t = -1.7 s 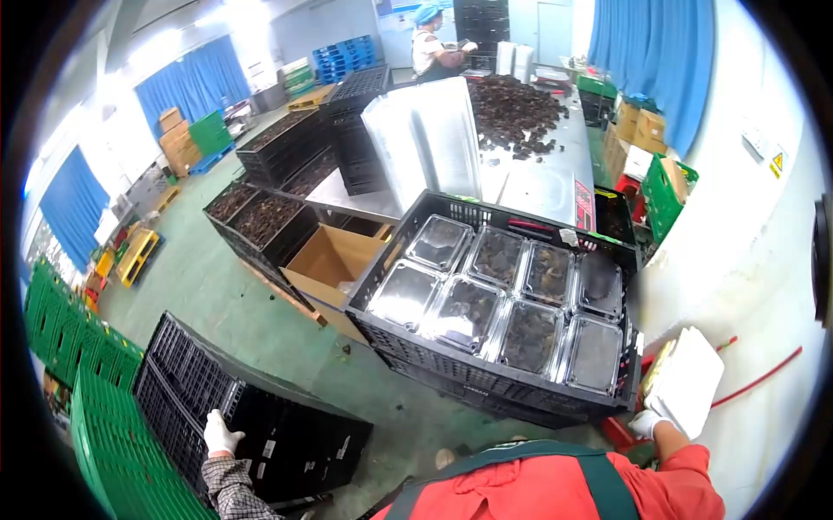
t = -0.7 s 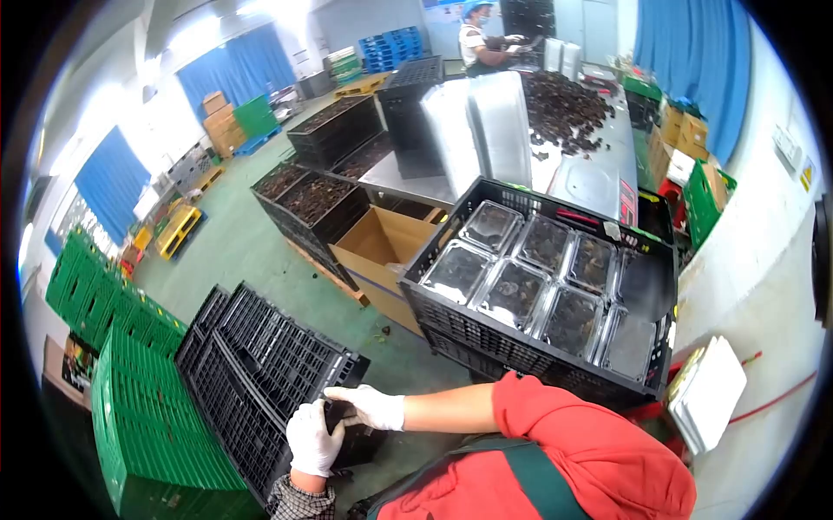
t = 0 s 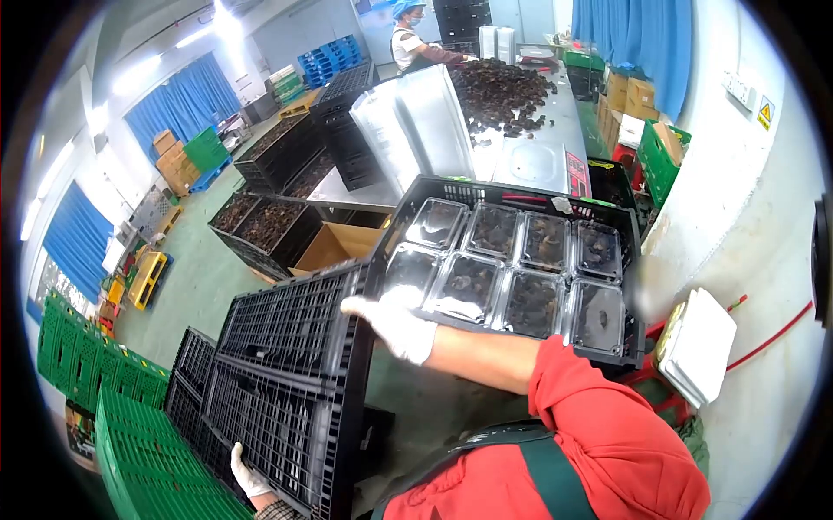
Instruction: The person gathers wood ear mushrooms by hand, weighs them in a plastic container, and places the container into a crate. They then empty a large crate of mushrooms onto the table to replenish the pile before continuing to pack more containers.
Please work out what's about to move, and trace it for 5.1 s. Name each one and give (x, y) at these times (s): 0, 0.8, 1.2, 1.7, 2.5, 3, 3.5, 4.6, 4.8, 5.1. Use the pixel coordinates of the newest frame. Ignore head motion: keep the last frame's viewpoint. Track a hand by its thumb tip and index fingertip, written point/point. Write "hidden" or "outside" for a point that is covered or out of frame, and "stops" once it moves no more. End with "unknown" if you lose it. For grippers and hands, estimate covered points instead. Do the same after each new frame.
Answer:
black folding crate: (286, 383) (527, 254) (541, 259) (513, 243) (530, 210) (529, 227) (541, 228) (531, 199) stops
left hand: (236, 443)/(247, 431) (345, 326)/(324, 317) (344, 261)/(360, 263) (350, 236)/(341, 221) (532, 232)/(524, 220) (483, 253)/(490, 248) (467, 251)/(454, 224) (728, 99)/(715, 86) (724, 103)/(711, 91) (665, 81)/(649, 76)
right hand: (346, 303)/(342, 309) (669, 179)/(665, 185) (645, 268)/(637, 263) (565, 234)/(564, 214) (542, 112)/(550, 94) (543, 319)/(543, 308) (554, 289)/(573, 288) (739, 358)/(734, 362) (734, 367)/(730, 371) (729, 323)/(726, 329)

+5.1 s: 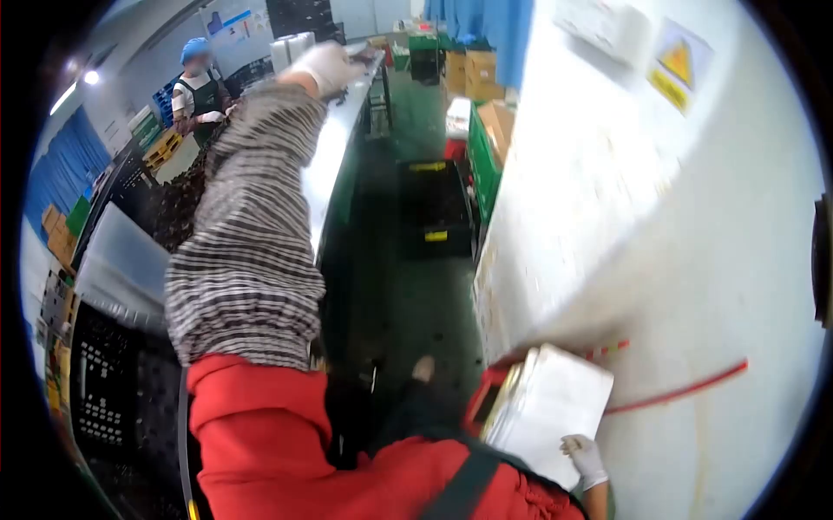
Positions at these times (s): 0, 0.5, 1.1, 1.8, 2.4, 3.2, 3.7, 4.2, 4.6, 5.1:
clear plastic clamshell container: hidden hidden hidden hidden (140, 204) (195, 170) stops
left hand: (368, 69)/(343, 72) (344, 168)/(340, 176) (95, 248)/(89, 256) (96, 224)/(93, 230) (189, 176)/(184, 172) (219, 197)/(205, 211) (161, 258)/(153, 283) (207, 190)/(195, 209) (106, 212)/(96, 204) (109, 205)/(106, 208)
right hand: (565, 442)/(562, 443) (465, 272)/(467, 276) (374, 174)/(375, 177) (321, 179)/(326, 181) (308, 180)/(311, 183) (289, 167)/(288, 172) (269, 162)/(268, 164) (260, 172)/(258, 175) (258, 161)/(257, 164) (214, 153)/(215, 157)

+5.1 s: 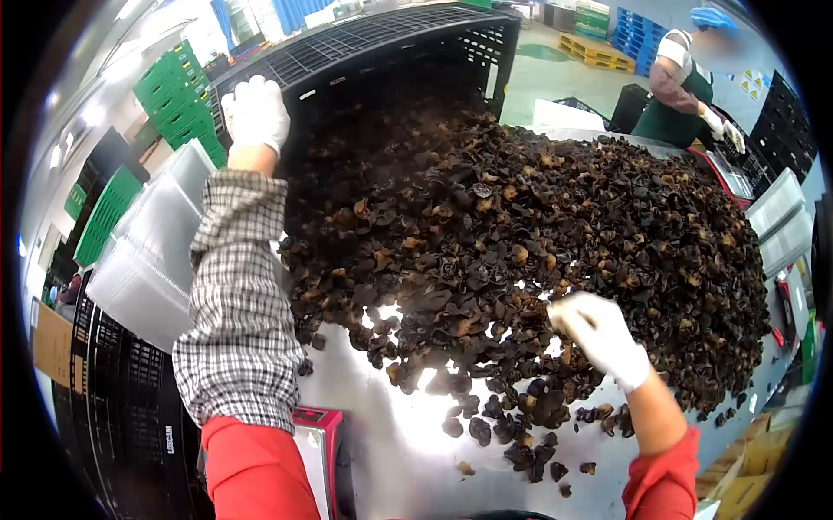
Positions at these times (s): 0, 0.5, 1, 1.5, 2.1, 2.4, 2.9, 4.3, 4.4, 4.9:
large black mushroom crate: (377, 84) (403, 170) (457, 264) (486, 258) (406, 112) (388, 116) (392, 130) (404, 167) stops
left hand: (269, 100)/(268, 96) (382, 344)/(361, 328) (376, 433)/(386, 411) (378, 424)/(380, 394) (245, 219)/(233, 217) (227, 145)/(221, 154) (258, 147)/(251, 147) outside/(466, 509) outside/(492, 514) outside/(452, 519)
right hand: (560, 315)/(554, 316) (513, 172)/(495, 195) (587, 344)/(573, 355) (594, 316)/(595, 343) (492, 39)/(466, 60) (530, 57)/(497, 84) (704, 261)/(681, 264) (594, 382)/(588, 373) (573, 362)/(572, 346) (667, 436)/(664, 425)

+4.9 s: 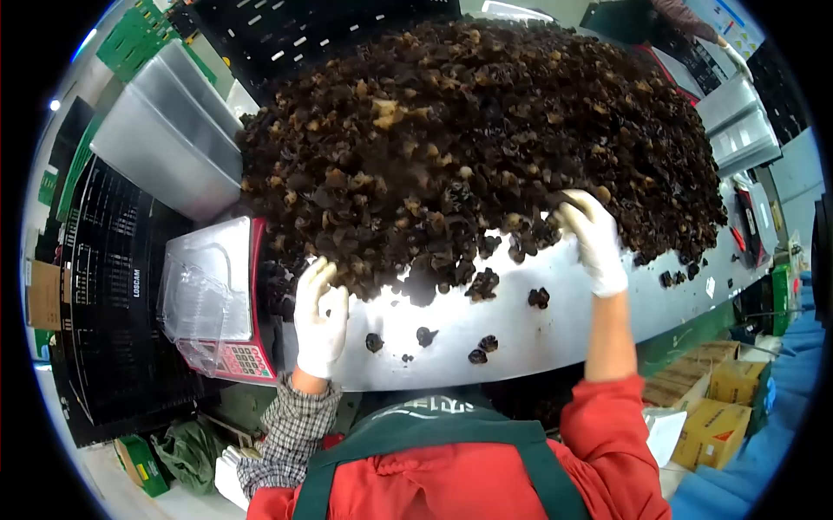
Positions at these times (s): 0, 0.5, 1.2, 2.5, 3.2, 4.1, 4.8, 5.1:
left hand: (342, 292)/(334, 269) (328, 224)/(314, 197) (308, 328)/(301, 305) (332, 369)/(316, 342) (304, 342)/(302, 330) (358, 386)/(359, 373) (379, 293)/(367, 256) (396, 321)/(394, 307)
right hand: (563, 208)/(557, 198) (600, 322)/(601, 308) (461, 98)/(453, 88) (444, 408)/(463, 373) (388, 332)/(387, 322) (582, 424)/(594, 415) (422, 294)/(426, 261) (476, 287)/(476, 277)

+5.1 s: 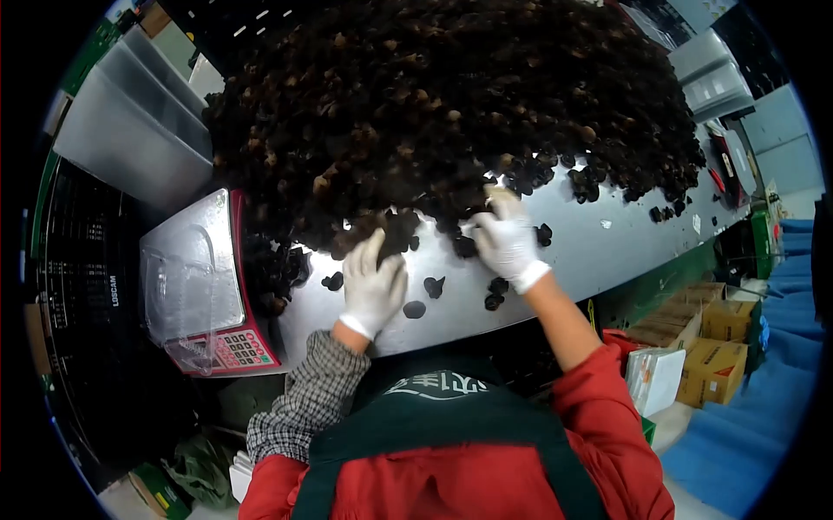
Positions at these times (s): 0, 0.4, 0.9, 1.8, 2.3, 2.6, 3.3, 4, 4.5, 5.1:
left hand: (400, 274)/(398, 258) (389, 270)/(368, 231) (381, 301)/(361, 272) (377, 315)/(349, 282) (377, 279)/(354, 242) (383, 282)/(371, 252) (353, 318)/(319, 290) (397, 326)/(394, 309) (515, 338)/(529, 326) (411, 319)/(369, 276)
right hand: (481, 228)/(480, 217) (399, 240)/(383, 213) (469, 231)/(457, 207) (433, 208)/(424, 195) (604, 288)/(606, 283) (466, 220)/(464, 212) (595, 291)/(591, 278) (507, 262)/(502, 254) (595, 303)/(598, 289) (433, 282)/(448, 229)

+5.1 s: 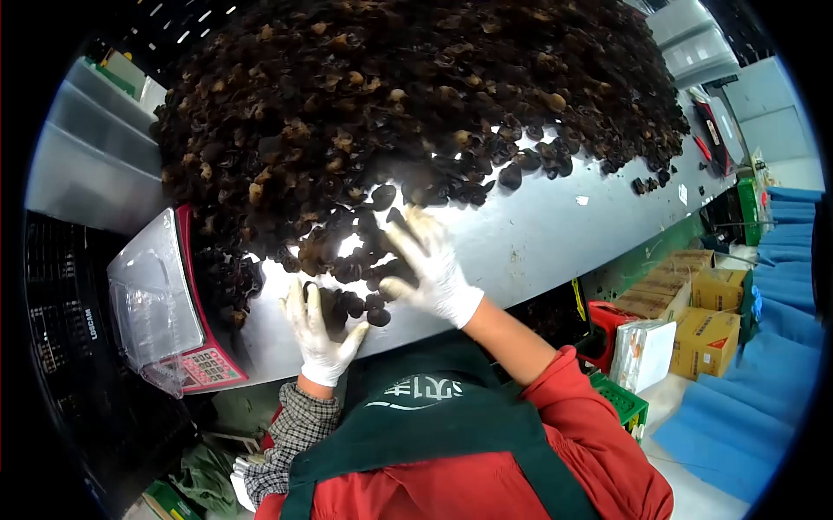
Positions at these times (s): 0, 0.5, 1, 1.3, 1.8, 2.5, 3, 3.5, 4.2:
handful of wood ear mushrooms: (364, 279) (371, 278) (376, 271) (376, 271) (374, 272) (111, 296) (152, 320) (154, 328) (154, 328)
left hand: (366, 324)/(313, 286) (361, 339)/(304, 282) (364, 332)/(343, 246) (360, 326)/(328, 242) (364, 303)/(353, 244) (116, 337)/(95, 290) (162, 346)/(113, 328) (108, 384)/(97, 372) (120, 399)/(115, 388)
right hand: (383, 284)/(392, 225) (414, 296)/(414, 240) (397, 288)/(385, 206) (405, 304)/(391, 228) (390, 296)/(364, 237) (116, 324)/(91, 291) (139, 341)/(116, 292) (90, 297)/(90, 277) (117, 316)/(108, 296)

